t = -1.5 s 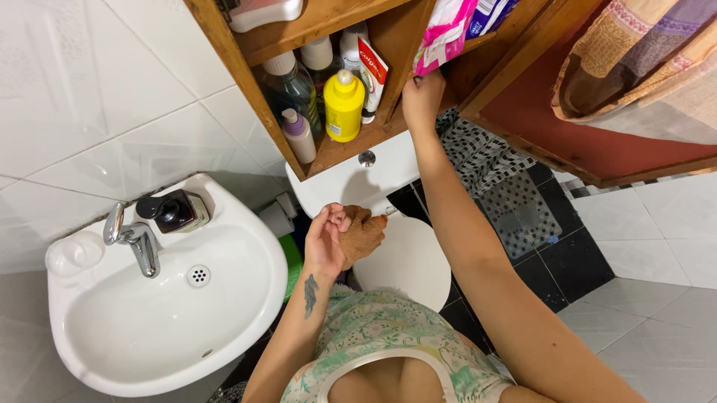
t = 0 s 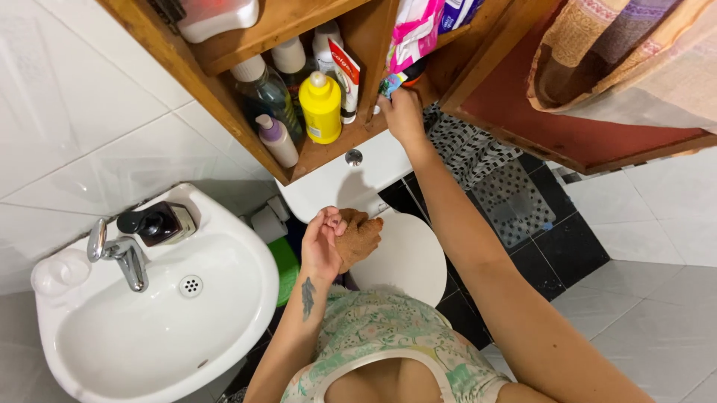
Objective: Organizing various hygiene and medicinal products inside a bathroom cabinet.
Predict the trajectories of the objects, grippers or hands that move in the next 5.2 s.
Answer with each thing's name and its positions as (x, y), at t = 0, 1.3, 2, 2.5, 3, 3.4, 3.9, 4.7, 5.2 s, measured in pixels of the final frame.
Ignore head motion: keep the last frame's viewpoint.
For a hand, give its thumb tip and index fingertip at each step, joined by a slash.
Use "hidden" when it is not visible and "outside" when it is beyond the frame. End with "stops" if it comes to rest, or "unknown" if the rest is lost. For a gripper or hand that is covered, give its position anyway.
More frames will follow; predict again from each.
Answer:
brown cleaning cloth: (358, 236) (357, 237) (359, 259) (347, 246) (333, 271) (329, 268) (344, 260) (342, 169) (339, 170)
yellow pump bottle: (320, 110) (320, 110) (320, 110) (320, 110) (369, 199) (362, 209) (348, 221) stops
left hand: (322, 213)/(333, 214) (318, 214)/(329, 215) (332, 218)/(344, 215) (335, 242)/(335, 223) (324, 264)/(320, 253) (322, 266)/(323, 265) (333, 256)/(336, 245) (333, 194)/(340, 194) (331, 196)/(337, 194)
right hand: (378, 96)/(385, 94) (392, 93)/(395, 82) (369, 243)/(361, 228) (337, 133)/(358, 93) (399, 187)/(404, 182) (367, 200)/(372, 196) (362, 237)/(362, 204) (338, 164)/(350, 153) (339, 165)/(348, 157)

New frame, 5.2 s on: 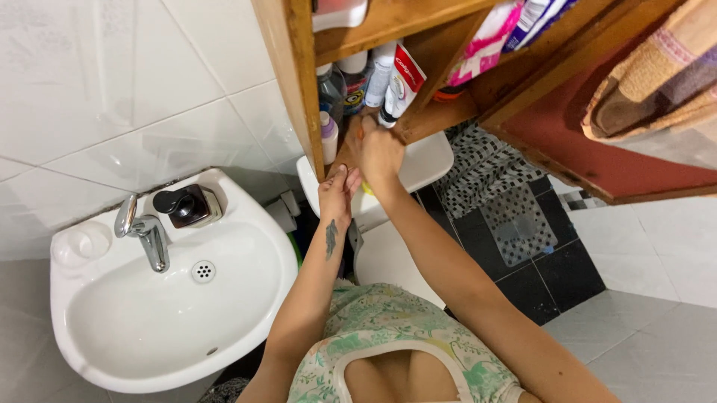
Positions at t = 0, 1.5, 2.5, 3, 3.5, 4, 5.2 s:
brown cleaning cloth: (355, 143) (364, 114) (362, 153) (361, 136) (335, 121) (371, 113) (327, 139)
white spray bottle with purple top: (327, 137) (333, 140) (307, 200) (300, 196) (300, 194) (304, 193) (295, 198)
large blue mouthwash bottle: (330, 92) (330, 92) hidden hidden hidden (353, 86) (370, 94)
left hand: (343, 170)/(348, 169) (343, 138)/(325, 124) (319, 200)/(305, 187) (309, 199)/(297, 182) (311, 195)/(299, 180) (316, 194)/(305, 180) (306, 197)/(295, 185)
right hand: (356, 138)/(366, 132) (363, 112)/(377, 88) (348, 150)/(362, 156) (354, 132)/(364, 112) (307, 63)/(310, 34) (359, 69)/(376, 31) (312, 132)/(313, 123)

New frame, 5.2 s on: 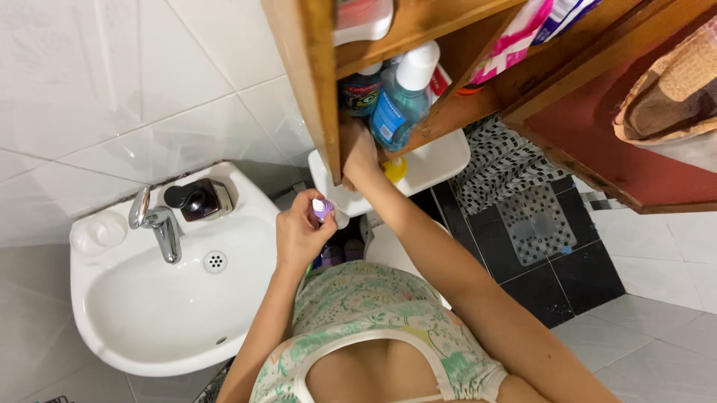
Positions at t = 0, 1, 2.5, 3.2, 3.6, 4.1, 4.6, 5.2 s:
brown cleaning cloth: (350, 146) (395, 232) (405, 229) (376, 207) (374, 219) (369, 220) (376, 213) (374, 141)
white spray bottle with purple top: (320, 212) (352, 206) (354, 191) (350, 167) stops
mouthwash bottle with colorful cartoon label: (360, 91) (360, 91) (360, 91) (360, 91) (360, 91) (367, 100) (438, 183) (464, 209)
left hand: (331, 213)/(320, 201) (368, 202)/(350, 186) (370, 184)/(351, 170) (351, 211)/(347, 206) (374, 215)/(357, 199) (374, 222)/(356, 213) (378, 222)/(362, 203) (396, 165)/(392, 135)
right hand: (334, 139)/(334, 129) (384, 204)/(405, 161) (383, 213)/(383, 168) (362, 182)/(366, 157) (368, 176)/(376, 142) (384, 96)/(385, 88) (455, 159)/(475, 130) (481, 189)/(498, 171)

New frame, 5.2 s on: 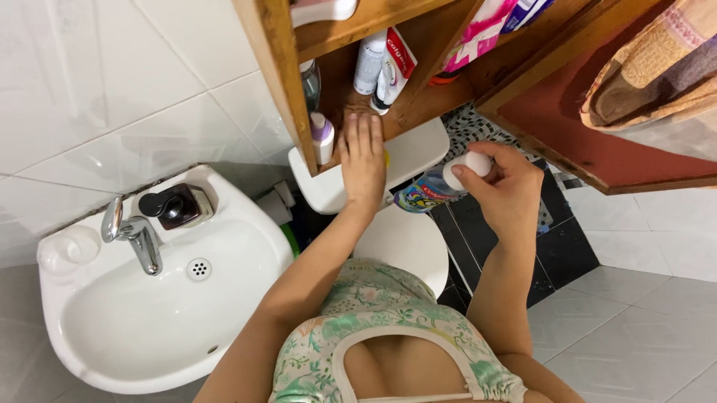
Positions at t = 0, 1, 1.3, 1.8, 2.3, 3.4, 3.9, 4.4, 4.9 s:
brown cleaning cloth: (354, 121) (365, 140) (374, 203) (381, 211) (384, 215) (382, 213) (387, 199) (395, 133) (378, 139)
mouthwash bottle with colorful cartoon label: (440, 185) (444, 161) (395, 115) (347, 78) (351, 99) (380, 97) stops
Colgate toothpaste tube: (393, 71) (393, 71) (393, 71) (393, 71) (393, 71) (407, 95) (390, 115) stops
left hand: (376, 146)/(372, 115) (374, 173)/(376, 157) (376, 219)/(377, 212) (374, 218)/(380, 210) (378, 213)/(384, 211) (375, 213)/(382, 199) (378, 202)/(379, 183) (376, 189)/(383, 185) (350, 168)/(365, 172)
right hand: (457, 166)/(473, 148) (452, 148)/(470, 127) (396, 109)/(413, 81) (376, 58)/(372, 51) (375, 58)/(374, 45) (411, 89)/(409, 95) (423, 154)/(434, 121) (388, 132)/(399, 116) (378, 143)/(381, 134)

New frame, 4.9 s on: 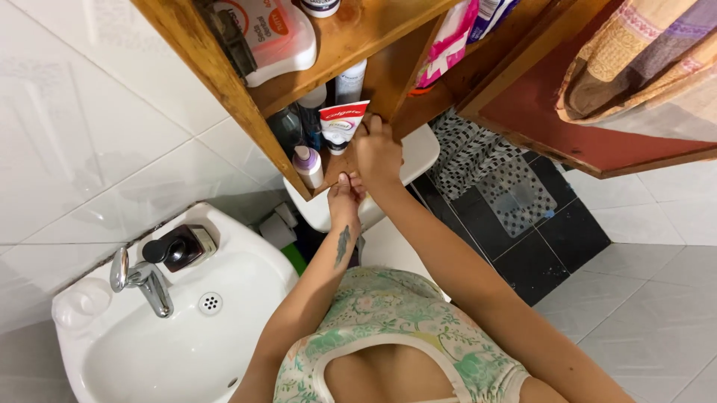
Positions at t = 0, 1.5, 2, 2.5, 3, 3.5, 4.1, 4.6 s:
brown cleaning cloth: (364, 140) (371, 200) (372, 199) (370, 220) (369, 202) (363, 200) (365, 216) (351, 215)
white spray bottle with purple top: (308, 167) (308, 167) (308, 167) (322, 141) (374, 104) (374, 92) (378, 79) (378, 79)
Colgate toothpaste tube: (341, 125) (372, 92) (346, 79) stops
left hand: (342, 172)/(357, 174) (371, 192)/(369, 184) (371, 191)/(370, 185) (373, 196)/(377, 191) (369, 193)/(367, 188) (365, 192)/(366, 189) (362, 207)/(365, 203) (347, 205)/(347, 202)
right hand: (365, 144)/(367, 135) (384, 73)/(393, 76) (378, 75)/(397, 49) (324, 158)/(328, 117) (368, 105)/(389, 77) (372, 108)/(388, 90) (384, 186)/(387, 169) (377, 174)/(386, 157)

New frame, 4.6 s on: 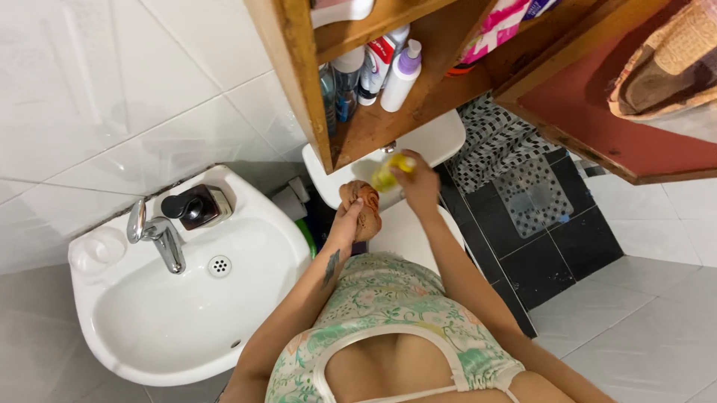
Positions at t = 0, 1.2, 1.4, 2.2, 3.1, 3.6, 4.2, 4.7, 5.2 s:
brown cleaning cloth: (362, 208) (376, 204) (377, 204) (375, 205) (372, 204) (388, 192) (461, 126) (458, 145) (392, 194)
yellow pump bottle: (392, 171) (380, 104) (379, 105) (382, 108) stops
left hand: (358, 199)/(358, 196) (376, 195)/(374, 187) (376, 196)/(372, 188) (375, 196)/(370, 190) (371, 196)/(370, 189) (371, 191)/(376, 187) (325, 190)/(332, 189) (385, 192)/(375, 160) (389, 187)/(387, 169)
right hand: (391, 169)/(401, 151) (375, 134)/(395, 111) (376, 136)/(393, 108) (368, 131)/(391, 99) (366, 137)/(391, 105) (381, 210)/(394, 173) (474, 123)/(492, 92) (478, 134)/(472, 120) outside

